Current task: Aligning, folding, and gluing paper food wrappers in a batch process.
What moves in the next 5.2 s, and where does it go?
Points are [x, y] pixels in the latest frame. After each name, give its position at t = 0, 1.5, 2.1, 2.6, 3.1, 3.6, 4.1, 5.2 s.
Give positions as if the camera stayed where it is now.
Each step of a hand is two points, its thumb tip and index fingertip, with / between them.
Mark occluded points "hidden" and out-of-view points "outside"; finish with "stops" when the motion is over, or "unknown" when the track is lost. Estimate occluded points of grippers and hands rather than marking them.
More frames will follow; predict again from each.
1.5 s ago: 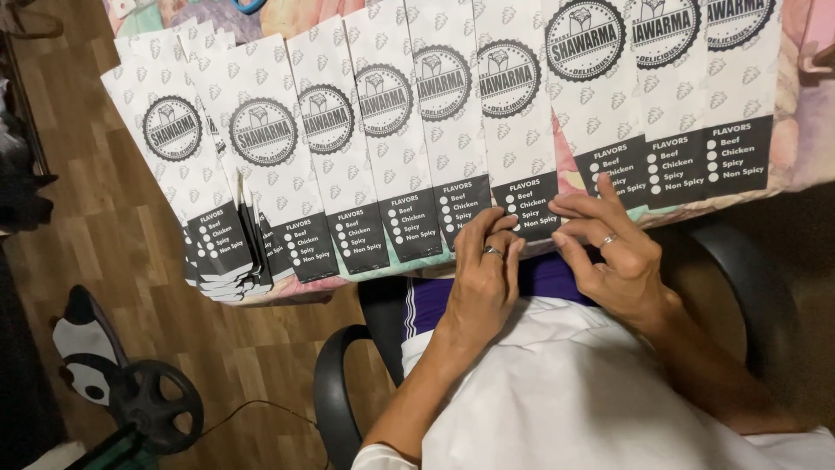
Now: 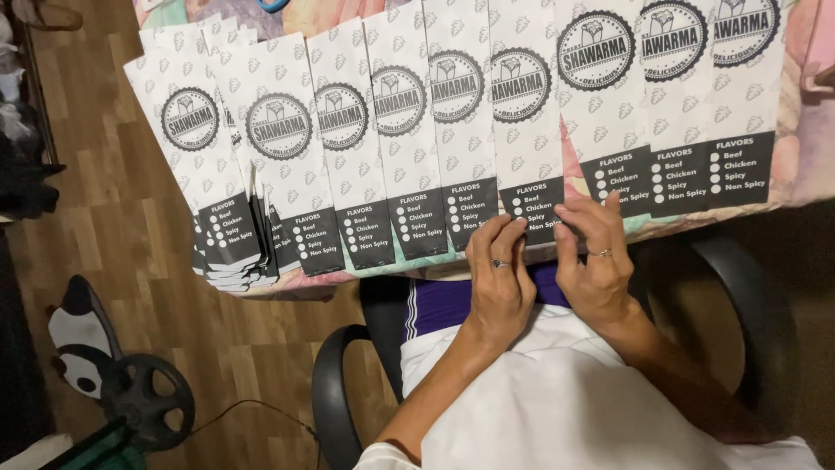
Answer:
white and black shawarma wrapper: [523, 115] [543, 108] [553, 110] stops
white and black shawarma wrapper: [461, 116] [468, 117] [498, 114] [490, 117] stops
left hand: [520, 237]/[523, 223] [559, 240]/[519, 199] [498, 252]/[495, 225] [492, 250]/[491, 244] [493, 247]/[489, 245] [494, 240]/[488, 248] [479, 239]/[483, 234] [498, 234]/[487, 221]
right hand: [552, 221]/[560, 212] [572, 229]/[573, 201] [511, 252]/[515, 233] [520, 246]/[521, 238] [526, 237]/[527, 238] [523, 231]/[535, 242] [524, 228]/[530, 224] [528, 226]/[526, 217]

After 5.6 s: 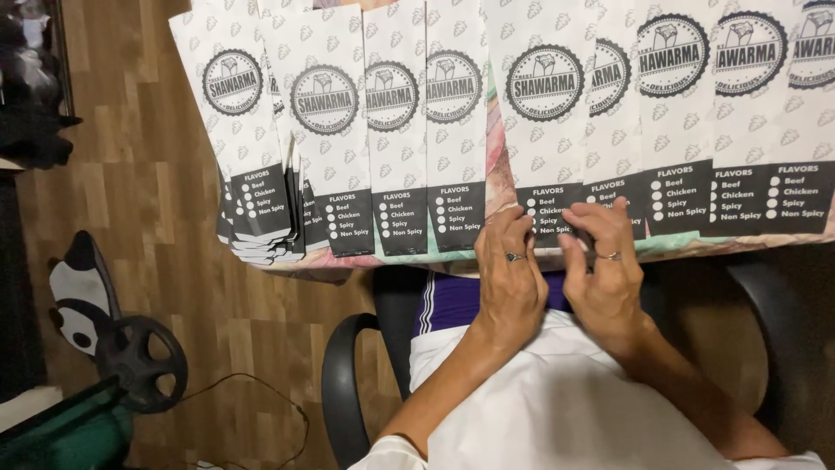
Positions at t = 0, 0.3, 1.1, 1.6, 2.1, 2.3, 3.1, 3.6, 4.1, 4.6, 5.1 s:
white and black shawarma wrapper: [545, 115] [553, 115] [601, 109] stops
white and black shawarma wrapper: [455, 120] [455, 120] [502, 119] [505, 126] [505, 128] [505, 129] [505, 128] [506, 128] [505, 127] [503, 126] [512, 126]
left hand: [529, 237]/[532, 221] [509, 243]/[504, 225] [516, 264]/[486, 208] [504, 258]/[502, 244] [497, 258]/[496, 254] [494, 253]/[496, 254] [497, 244]/[484, 251] [500, 244]/[487, 235] [488, 244]/[477, 236] [494, 244]/[477, 233] [455, 220]/[425, 195]
right hand: [562, 233]/[570, 218] [577, 234]/[569, 224] [531, 258]/[537, 235] [522, 257]/[521, 245] [528, 253]/[526, 253] [528, 248]/[531, 249] [520, 242]/[529, 246] [530, 238]/[529, 228] [512, 236]/[528, 219] [523, 238]/[529, 223] [526, 241]/[526, 224]

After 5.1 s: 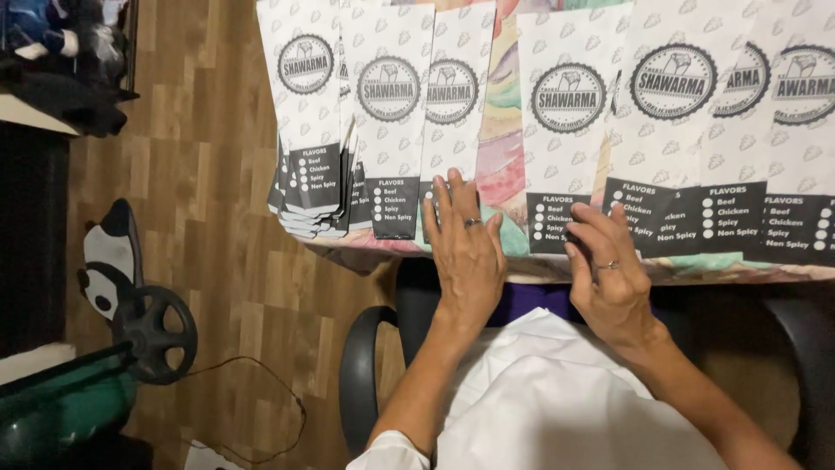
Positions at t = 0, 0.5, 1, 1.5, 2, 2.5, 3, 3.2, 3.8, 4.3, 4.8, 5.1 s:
white and black shawarma wrapper: [566, 129] [619, 124] stops
white and black shawarma wrapper: [451, 123] [537, 127] [535, 128] [532, 129] [532, 129] [531, 129] [529, 129] [530, 129] [531, 125] [557, 129] stops
white and black shawarma wrapper: [390, 119] [390, 119] [390, 119] [390, 119] [390, 119] [390, 119] [390, 119] [390, 119] [390, 119] [396, 120] [400, 120] [449, 126]
left hand: [500, 213]/[475, 185] [600, 253]/[561, 197] [513, 254]/[515, 237] [511, 253]/[510, 251] [512, 243]/[507, 249] [510, 241]/[498, 241] [513, 238]/[495, 226] [504, 236]/[493, 224] [454, 201]/[428, 185] [490, 208]/[440, 181] [460, 187]/[403, 161] [511, 205]/[456, 170]
right hand: [567, 241]/[570, 224] [624, 238]/[617, 221] [532, 257]/[536, 243] [539, 253]/[540, 249] [539, 241]/[548, 250] [531, 235]/[541, 229] [541, 236]/[542, 233] [536, 234]/[543, 230] [542, 236]/[541, 226] [563, 241]/[558, 224] [564, 240]/[560, 223] [554, 240]/[549, 223]

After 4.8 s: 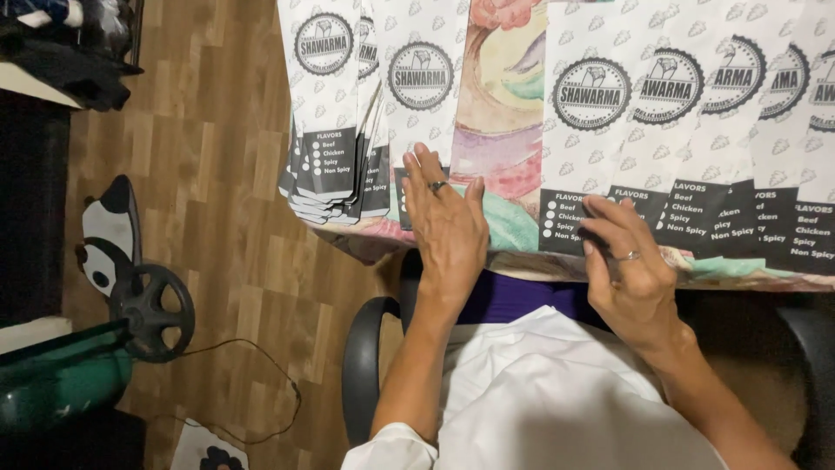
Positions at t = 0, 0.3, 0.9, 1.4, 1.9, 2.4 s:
white and black shawarma wrapper: [421, 107] [473, 116] [494, 122] [499, 124] stops
left hand: [480, 180]/[422, 150] [532, 201]/[477, 162] [476, 255]/[467, 229] [483, 247]/[481, 241] [477, 242]/[478, 246] [481, 237]/[477, 245]
right hand: [585, 241]/[583, 222] [574, 240]/[572, 222] [492, 255]/[493, 236] [507, 251]/[507, 241] [510, 247]/[513, 245] [510, 240]/[517, 249]

